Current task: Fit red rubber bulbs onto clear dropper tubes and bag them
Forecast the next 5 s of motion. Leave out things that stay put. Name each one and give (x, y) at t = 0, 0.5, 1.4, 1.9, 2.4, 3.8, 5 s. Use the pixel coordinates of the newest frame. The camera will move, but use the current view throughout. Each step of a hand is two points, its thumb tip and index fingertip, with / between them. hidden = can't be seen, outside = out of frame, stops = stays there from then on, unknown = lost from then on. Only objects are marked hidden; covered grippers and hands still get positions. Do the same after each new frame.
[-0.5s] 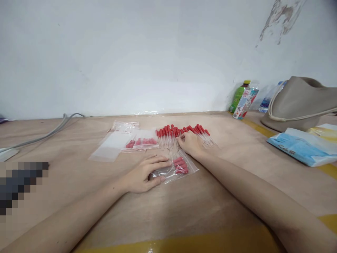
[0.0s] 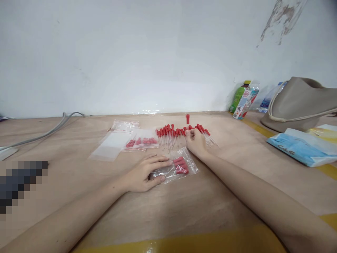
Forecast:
clear dropper with red rubber bulb: (188, 122) (207, 135) (202, 141) (195, 145) (187, 150) (177, 156) hidden
right hand: (187, 130)/(187, 134) (196, 144)/(208, 130) (198, 140)/(202, 140) (192, 146)/(196, 143) (188, 148)/(192, 146) (184, 155)/(181, 153) (186, 148)/(187, 150)

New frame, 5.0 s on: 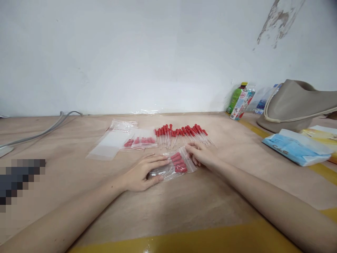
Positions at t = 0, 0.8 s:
clear zip bag of red-bulb droppers: (173, 164) (180, 136)
right hand: (184, 148)/(185, 149) (194, 128)/(191, 127)

